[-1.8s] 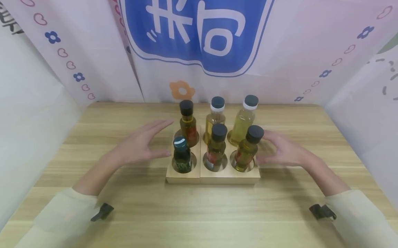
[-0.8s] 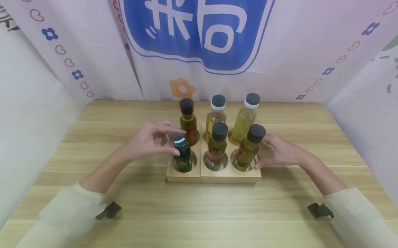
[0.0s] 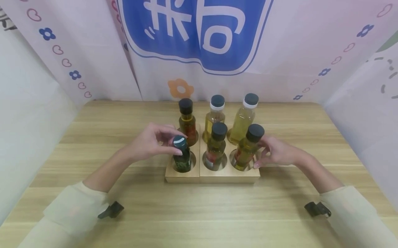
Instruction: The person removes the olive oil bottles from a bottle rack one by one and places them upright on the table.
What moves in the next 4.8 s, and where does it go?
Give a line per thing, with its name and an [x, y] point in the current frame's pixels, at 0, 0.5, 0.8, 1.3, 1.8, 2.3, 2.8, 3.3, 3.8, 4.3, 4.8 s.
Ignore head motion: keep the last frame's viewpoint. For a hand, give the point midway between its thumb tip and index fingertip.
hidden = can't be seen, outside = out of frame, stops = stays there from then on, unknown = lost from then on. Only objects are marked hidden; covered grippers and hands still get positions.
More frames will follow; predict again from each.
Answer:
small dark green oil bottle: [181, 154] [181, 154] [181, 155] [182, 155] [180, 153] [178, 145] [171, 138] [160, 129] [151, 122] [147, 119] [143, 115]
left hand: [178, 147] [177, 146] [178, 147] [178, 147] [174, 141] [171, 132] [163, 123] [151, 111] [141, 102] [138, 98] [133, 95]

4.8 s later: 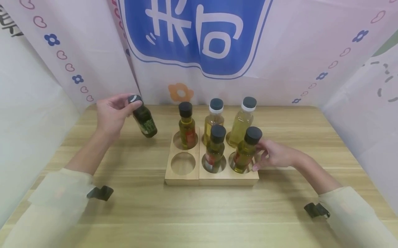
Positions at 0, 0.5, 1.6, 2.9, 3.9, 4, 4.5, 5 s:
small dark green oil bottle: [144, 117] [139, 114] [136, 113] stops
left hand: [134, 98] [131, 96] [126, 96] [136, 87] [174, 104] [176, 105] [182, 110] [183, 111]

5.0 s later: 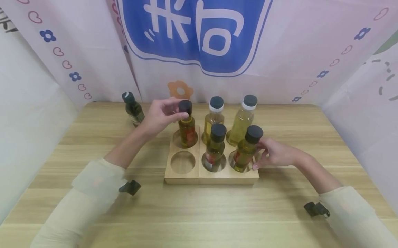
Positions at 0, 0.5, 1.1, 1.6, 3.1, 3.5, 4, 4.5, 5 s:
black-capped olive oil bottle with red label: [187, 125] [187, 125] [187, 124] [186, 125] [182, 120] [183, 118] [183, 115] [179, 109] [172, 103]
left hand: [182, 109] [182, 108] [183, 108] [182, 108] [177, 99] [178, 96] [178, 93] [174, 86] [166, 77]

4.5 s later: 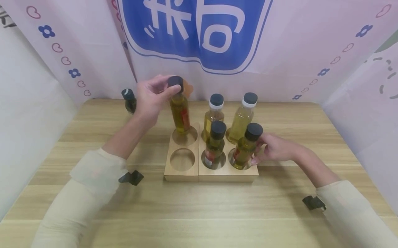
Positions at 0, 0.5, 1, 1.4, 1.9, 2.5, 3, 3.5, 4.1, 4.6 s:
black-capped olive oil bottle with red label: [179, 106] [173, 99] [166, 96] [166, 95] [165, 98] [163, 100] stops
left hand: [174, 83] [166, 74] [160, 71] [159, 72] [158, 77] [155, 81] [154, 81] [153, 82] [151, 81] [149, 82]

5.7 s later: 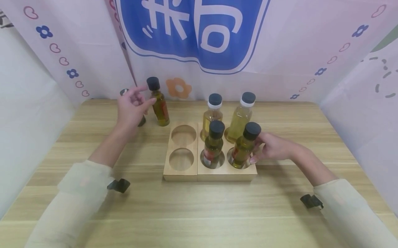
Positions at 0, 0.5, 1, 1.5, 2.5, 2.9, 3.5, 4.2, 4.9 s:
left hand: [146, 92] [158, 99] [175, 104] [192, 118] [215, 130] [216, 131] [216, 131] [215, 125] [215, 119]

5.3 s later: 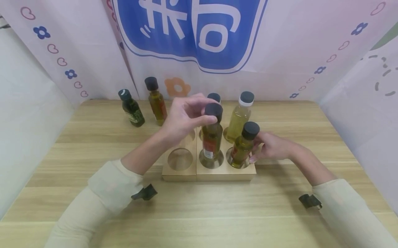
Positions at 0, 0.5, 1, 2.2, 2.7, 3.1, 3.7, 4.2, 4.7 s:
black-capped olive oil bottle with red barcode label: [211, 134] [206, 126] [195, 116] [182, 101] [181, 95] [180, 93] [180, 90] [181, 93] [183, 99]
left hand: [212, 111] [204, 101] [192, 88] [177, 73] [174, 66] [173, 65] [174, 66] [174, 73] [176, 77]

